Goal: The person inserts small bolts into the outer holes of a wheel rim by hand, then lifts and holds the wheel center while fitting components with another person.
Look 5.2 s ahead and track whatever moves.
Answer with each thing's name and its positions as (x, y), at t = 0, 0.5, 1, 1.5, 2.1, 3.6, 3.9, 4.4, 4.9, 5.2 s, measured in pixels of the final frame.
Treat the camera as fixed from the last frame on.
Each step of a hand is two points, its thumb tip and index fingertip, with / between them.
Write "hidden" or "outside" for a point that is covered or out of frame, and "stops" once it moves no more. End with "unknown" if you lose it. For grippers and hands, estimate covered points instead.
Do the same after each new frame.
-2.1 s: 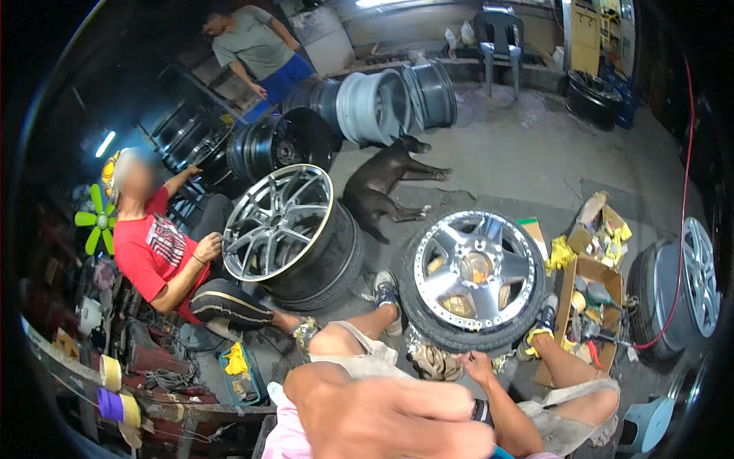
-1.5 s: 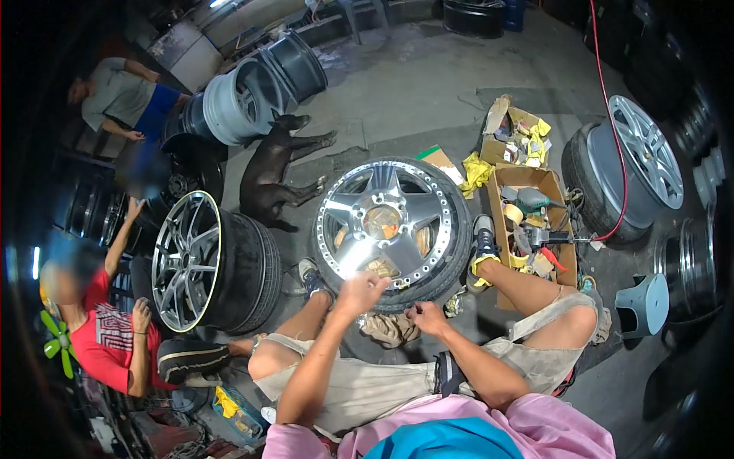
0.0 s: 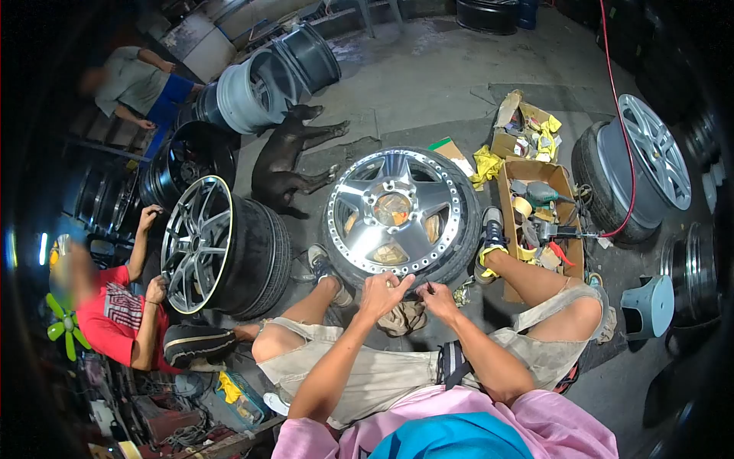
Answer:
strip of masking tape: (404, 282) (405, 282) (370, 292) (395, 275) (395, 281) (395, 266) (391, 263) (386, 300) (390, 274) (398, 278)
cigarette: (429, 288) (430, 286) (427, 277) (430, 276) (429, 276) (447, 269) (444, 272) (430, 270) (434, 275) (426, 277)
left hand: (407, 280)/(395, 287) (401, 277)/(395, 277) (364, 290)/(352, 288) (394, 275)/(387, 278) (392, 284)/(380, 284) (404, 266)/(395, 269) (399, 260)/(388, 264) (396, 295)/(392, 303) (394, 271)/(394, 271) (397, 277)/(400, 279)
right hand: (417, 289)/(420, 294) (420, 287)/(419, 289) (413, 277)/(412, 281) (418, 271)/(413, 278) (417, 272)/(412, 278) (437, 261)/(431, 268) (435, 265)/(430, 271) (419, 268)/(417, 274) (420, 274)/(420, 277) (408, 273)/(410, 278)

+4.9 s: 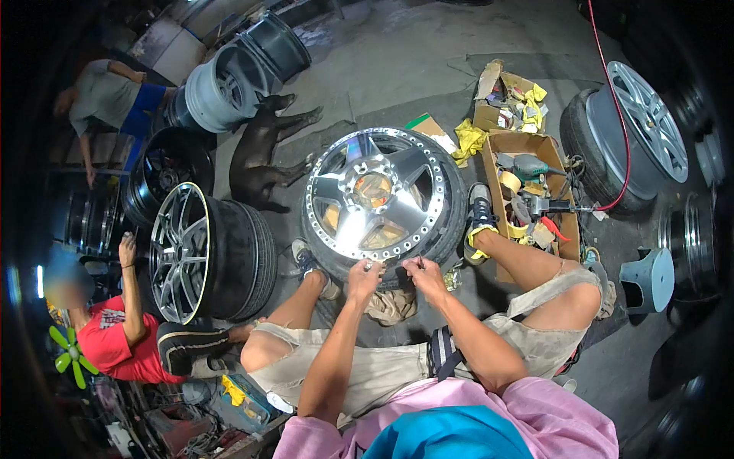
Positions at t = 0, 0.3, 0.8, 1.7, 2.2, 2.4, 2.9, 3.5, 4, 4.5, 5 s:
strip of masking tape: (374, 265) (382, 268) (381, 266) (385, 270) (373, 272) (336, 267) (187, 251) (359, 256) (353, 297) (364, 281) (369, 276)
cigarette: (420, 263) (410, 266) (404, 264) (410, 261) (401, 277) (417, 267) (422, 261) (427, 254) (419, 251) (437, 261) (436, 265)
left hand: (378, 261)/(378, 261) (381, 267)/(384, 269) (381, 269)/(381, 275) (381, 269)/(386, 265) (372, 270)/(372, 273) (328, 277)/(328, 277) (181, 248)/(179, 240) (375, 258)/(359, 263) (355, 296)/(348, 297) (368, 274)/(370, 284) (370, 259)/(368, 269)
right hand: (404, 263)/(405, 266) (392, 264)/(394, 268) (388, 263)/(391, 268) (396, 259)/(394, 261) (384, 275)/(387, 282) (396, 267)/(397, 271) (423, 256)/(415, 255) (430, 254)/(424, 257) (421, 252)/(418, 256) (428, 257)/(425, 260) (427, 261)/(425, 264)

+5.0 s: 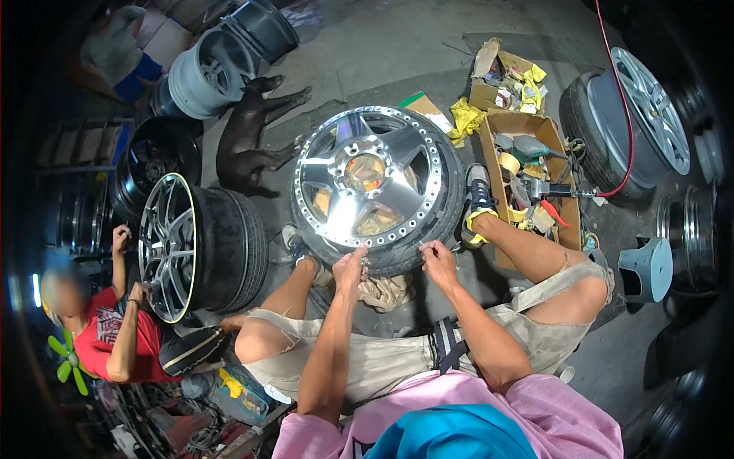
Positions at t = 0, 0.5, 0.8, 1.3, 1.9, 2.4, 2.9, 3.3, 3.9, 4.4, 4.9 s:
strip of masking tape: (364, 264) (360, 283) (354, 277) (346, 246) (342, 279) (330, 252) (207, 231) (253, 259) (312, 245) (314, 243) (323, 244)
cigarette: (434, 250) (430, 250) (420, 243) (424, 250) (416, 238) (428, 242) (429, 238) hidden hidden hidden hidden
left hand: (364, 245)/(363, 256) (359, 284)/(356, 284) (353, 264)/(358, 270) (351, 239)/(350, 250) (346, 286)/(341, 283) (334, 251)/(331, 250) (184, 248)/(182, 248) (231, 230)/(239, 239) (324, 244)/(314, 235) (324, 240)/(319, 238) (323, 240)/(319, 238)
right hand: (424, 246)/(422, 249) (420, 246)/(418, 248) (418, 246)/(421, 243) (417, 251)/(422, 247) (410, 239)/(416, 234) (420, 241)/(425, 238) (421, 237)/(425, 235) (416, 240)/(417, 238) (414, 237)/(417, 236) (413, 235)/(415, 235) (404, 237)/(412, 236)

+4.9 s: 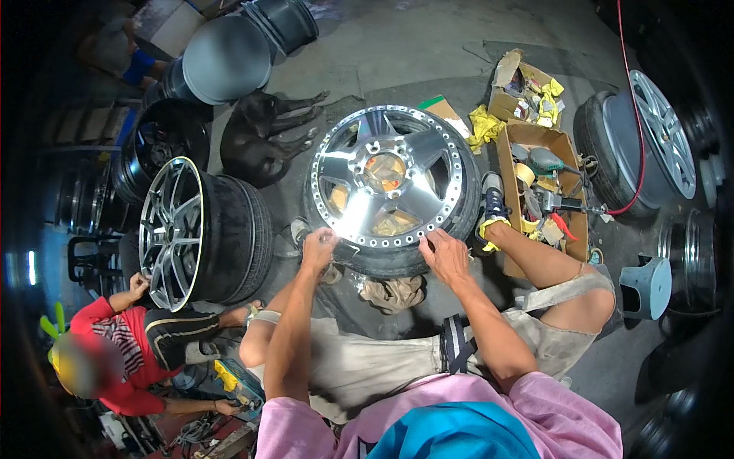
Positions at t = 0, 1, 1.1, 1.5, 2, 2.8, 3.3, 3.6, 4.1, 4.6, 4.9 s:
strip of masking tape: (336, 241) (352, 229) (369, 242) (331, 218) (309, 224) (391, 250) (447, 300) (444, 336) (443, 347) (457, 349) (470, 351)
cigarette: hidden hidden hidden hidden (447, 249) (405, 278) (360, 308) (350, 434) hidden hidden hidden
left hand: (337, 237)/(333, 235) (354, 231)/(351, 227) (373, 243)/(370, 239) (343, 216)/(327, 221) (316, 227)/(307, 219) (374, 247)/(379, 233) (389, 311)/(388, 301) (343, 437)/(356, 430) unknown
right hand: (423, 240)/(430, 240) (429, 237)/(424, 244) (447, 224)/(443, 231) (465, 217)/(462, 214) (432, 244)/(435, 249) (397, 274)/(409, 246) (445, 310)/(450, 303) (446, 342)/(449, 324) (434, 358)/(445, 343) (434, 350)/(441, 340) (500, 356)/(473, 356)

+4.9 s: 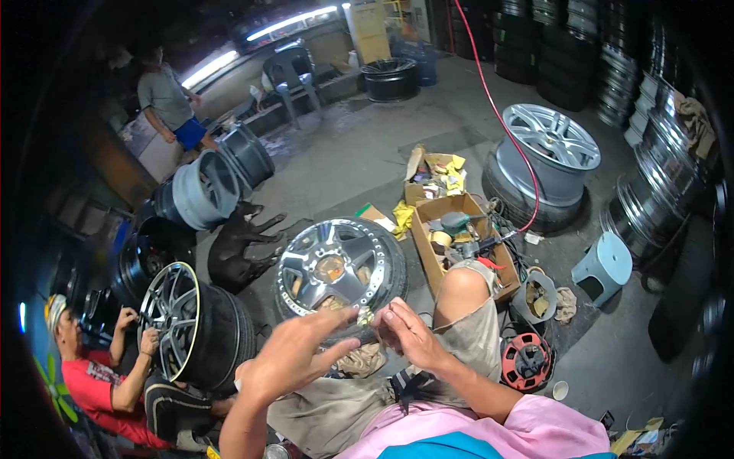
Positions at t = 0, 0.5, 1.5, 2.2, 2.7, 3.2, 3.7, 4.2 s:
small gray piece of sandpaper: hidden hidden hidden hidden (493, 205) (480, 191) (410, 101) (473, 221)
left hand: (355, 342)/(353, 309) (335, 350)/(330, 343) (237, 327)/(244, 345) (239, 332)/(245, 350) (253, 322)/(256, 336) (244, 337)/(247, 353) (245, 340)/(246, 354) (188, 311)/(183, 303)
right hand: (387, 313)/(374, 324) (359, 310)/(348, 315) (469, 345)/(478, 342) (491, 276)/(493, 279) (496, 209)/(498, 211) (488, 194)/(488, 190) (420, 109)/(418, 105) (469, 227)/(474, 218)

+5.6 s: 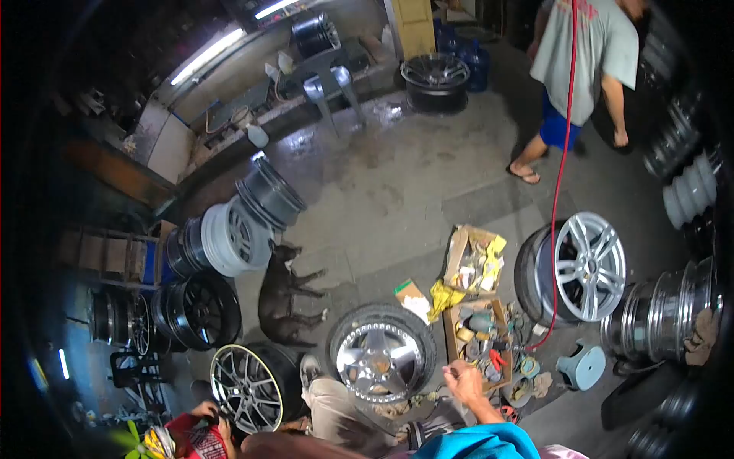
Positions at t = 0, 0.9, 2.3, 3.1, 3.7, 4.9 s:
left hand: (221, 377)/(256, 377) (254, 187)/(260, 194) (180, 117)/(182, 120) (135, 88)/(135, 85) (136, 93)/(137, 90) (153, 97)/(154, 97)
right hand: (445, 372)/(451, 370) (378, 172)/(386, 175) (267, 98)/(274, 97) (221, 111)/(224, 112) (199, 123)/(200, 125) (195, 131)/(195, 135)

